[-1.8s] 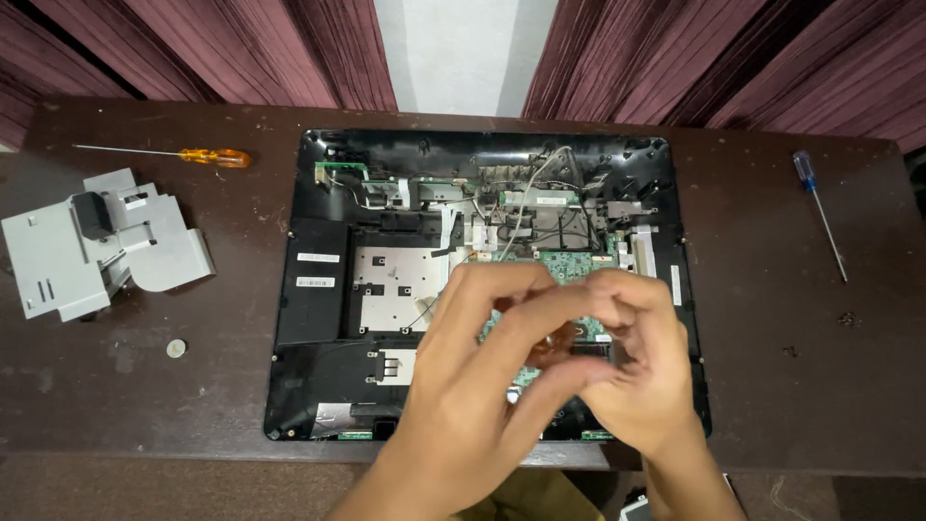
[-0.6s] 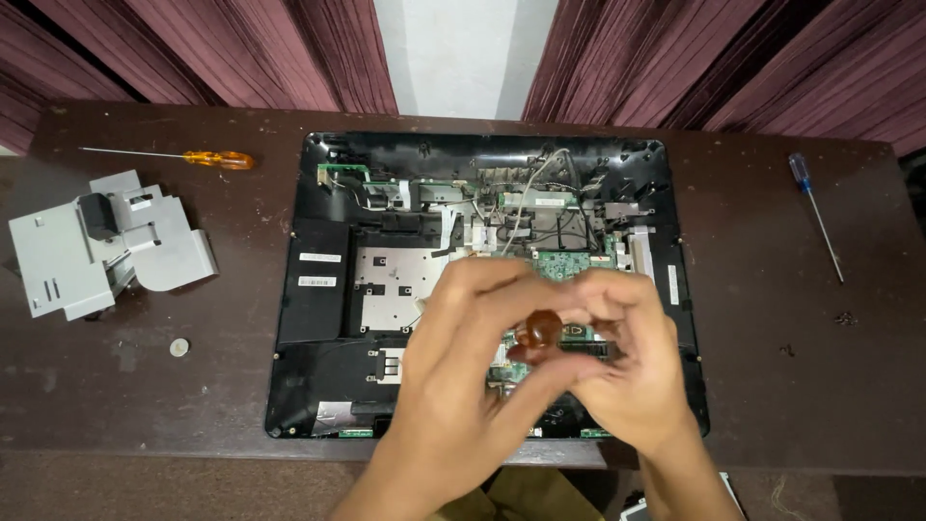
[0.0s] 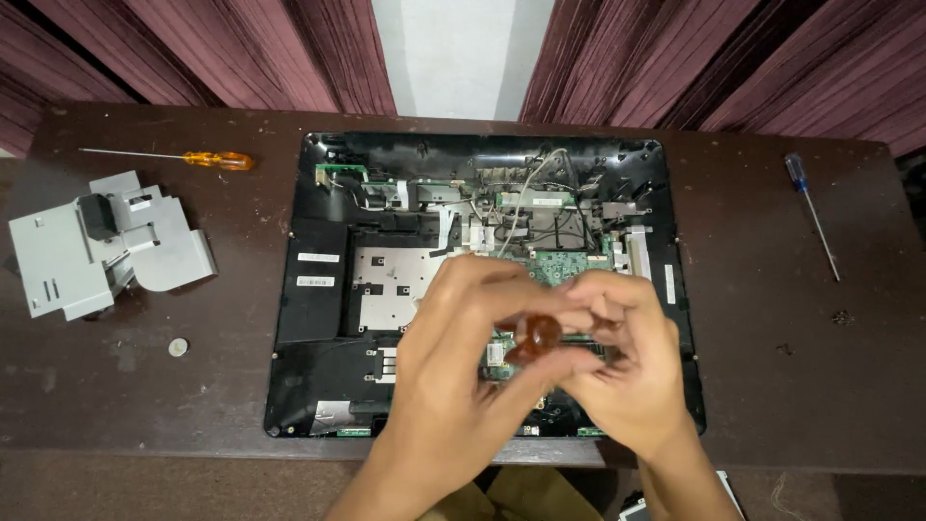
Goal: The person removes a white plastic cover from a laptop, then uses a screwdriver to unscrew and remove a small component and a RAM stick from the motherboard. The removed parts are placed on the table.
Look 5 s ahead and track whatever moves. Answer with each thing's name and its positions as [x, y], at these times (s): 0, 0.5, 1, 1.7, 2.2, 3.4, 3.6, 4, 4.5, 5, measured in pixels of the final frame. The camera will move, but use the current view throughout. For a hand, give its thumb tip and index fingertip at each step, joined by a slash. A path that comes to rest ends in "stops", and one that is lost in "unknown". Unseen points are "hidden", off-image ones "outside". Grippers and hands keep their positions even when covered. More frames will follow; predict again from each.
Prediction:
orange-handled screwdriver: [537, 336] [541, 329] [543, 315] [534, 322] [537, 318] [548, 306] [545, 314] [553, 301] [561, 295] [570, 298]
left hand: [586, 354]/[560, 294] [568, 343]/[546, 302] [545, 328]/[555, 292] [577, 341]/[553, 296] [547, 327]/[564, 286] [467, 314]/[475, 311] [486, 343]/[495, 335] [501, 349]/[499, 338] stops
right hand: [529, 351]/[570, 293] [519, 352]/[547, 296] [534, 337]/[552, 279] [529, 349]/[548, 289] [529, 343]/[547, 282] [543, 329]/[534, 296] [530, 338]/[560, 282] [556, 322]/[584, 259] [556, 316]/[610, 237] [561, 317]/[619, 245]

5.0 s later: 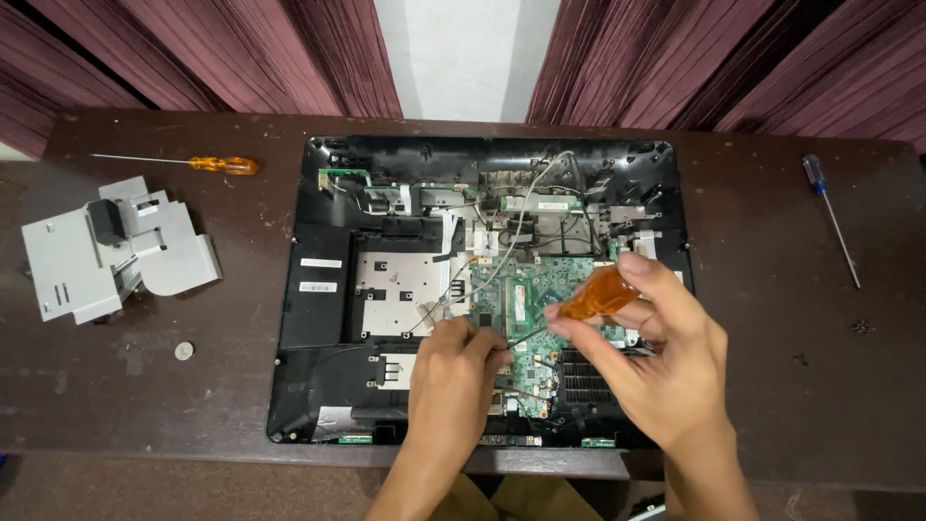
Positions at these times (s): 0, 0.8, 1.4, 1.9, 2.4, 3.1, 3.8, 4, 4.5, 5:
orange-handled screwdriver: [572, 311] [588, 308] [695, 333] [797, 434] [775, 392] [728, 350] stops
tiny screw: hidden hidden hidden [471, 341] [504, 366] [514, 386] [616, 444] [650, 460] [872, 396] [809, 355]
left hand: [507, 353]/[497, 348] [503, 347]/[502, 347] [489, 344]/[494, 343] [463, 344]/[472, 349] [494, 370]/[491, 362] [504, 381]/[496, 366] [642, 473]/[620, 458] [679, 491]/[649, 480] [675, 477]/[652, 462] [658, 479]/[647, 464]
right hand: [563, 330]/[622, 259] [592, 329]/[648, 257] [689, 344]/[852, 321] [823, 454]/[834, 458] [787, 407]/[835, 445] [754, 394]/[788, 390] [617, 442]/[612, 444] [651, 461]/[640, 454] [868, 400]/[862, 400] [817, 363]/[817, 362]

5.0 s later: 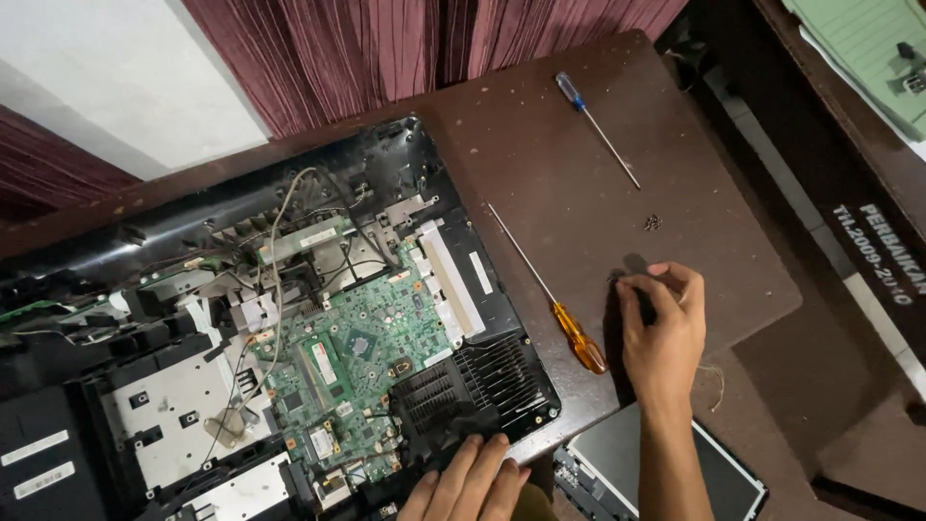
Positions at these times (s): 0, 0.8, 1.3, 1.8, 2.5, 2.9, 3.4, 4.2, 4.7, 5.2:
small wireless card with white label: [324, 440] [324, 440] [324, 440] [324, 440] [320, 449] [329, 442] [335, 440] outside outside outside
left hand: [528, 477]/[513, 468] [519, 504]/[514, 497] outside [321, 506]/[267, 472] [288, 517]/[257, 475] [293, 515]/[260, 474] outside outside outside outside
right hand: [627, 285]/[628, 284] [654, 298]/[653, 303] [584, 341]/[596, 324] [468, 428]/[461, 391] [317, 476]/[298, 450] [323, 474]/[304, 444] [328, 476]/[308, 456] outside outside outside

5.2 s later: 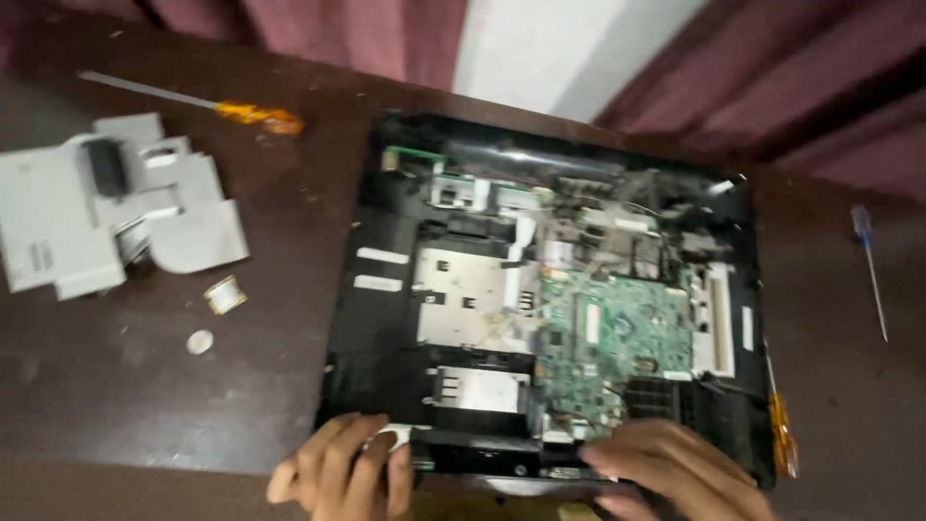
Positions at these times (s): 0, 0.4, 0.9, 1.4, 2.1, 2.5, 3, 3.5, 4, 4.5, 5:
grey display cable: [602, 255] [602, 255] [608, 242] [572, 225] [621, 244] stops
left hand: [398, 442]/[391, 438] [426, 435]/[411, 440] [513, 339]/[565, 316] [527, 307]/[533, 273] [575, 421]/[574, 344] [603, 427]/[599, 347] [601, 398]/[597, 355] [590, 393]/[605, 352] [592, 393]/[603, 350] stops
right hand: [602, 483]/[576, 442] [652, 511]/[657, 479] [616, 504]/[639, 471] [613, 499]/[640, 485] [622, 510]/[646, 478] [625, 506]/[648, 478] [628, 507]/[647, 477] [628, 504]/[645, 477] [658, 438]/[648, 412] [603, 394]/[606, 373] [600, 393]/[606, 378]

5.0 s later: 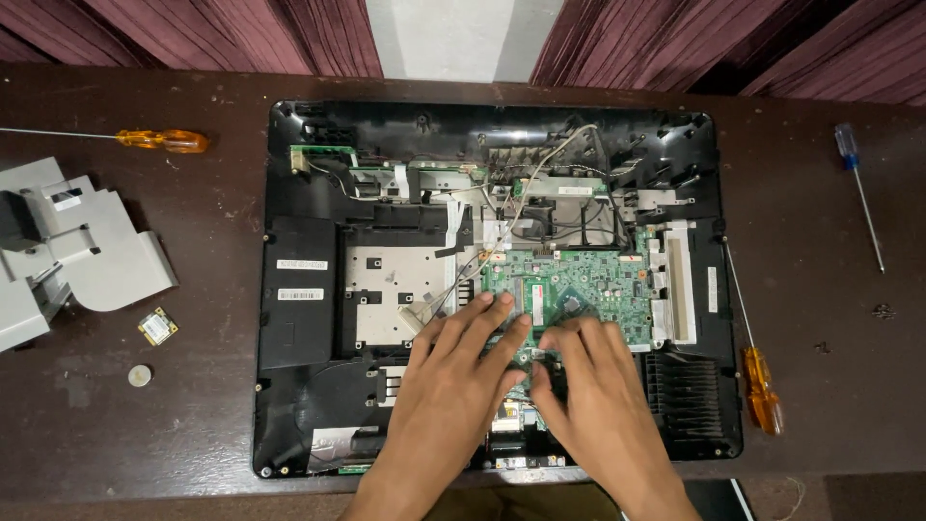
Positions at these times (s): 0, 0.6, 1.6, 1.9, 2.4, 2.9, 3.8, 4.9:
right hand: [539, 370]/[545, 353] [548, 367]/[546, 350] [550, 282]/[547, 265] [546, 280]/[546, 266] [550, 287]/[546, 272] [552, 284]/[548, 273] [554, 280]/[550, 275] [553, 376]/[552, 341]

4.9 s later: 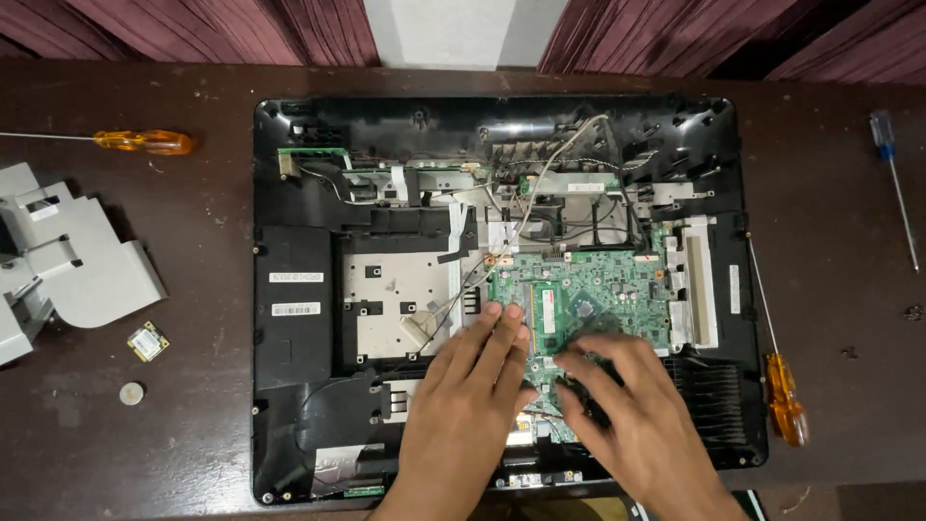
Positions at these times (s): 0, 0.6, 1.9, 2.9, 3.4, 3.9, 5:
blue-handled screwdriver: [896, 185] [896, 185] hidden [604, 243] [620, 478] [668, 390] [869, 205]

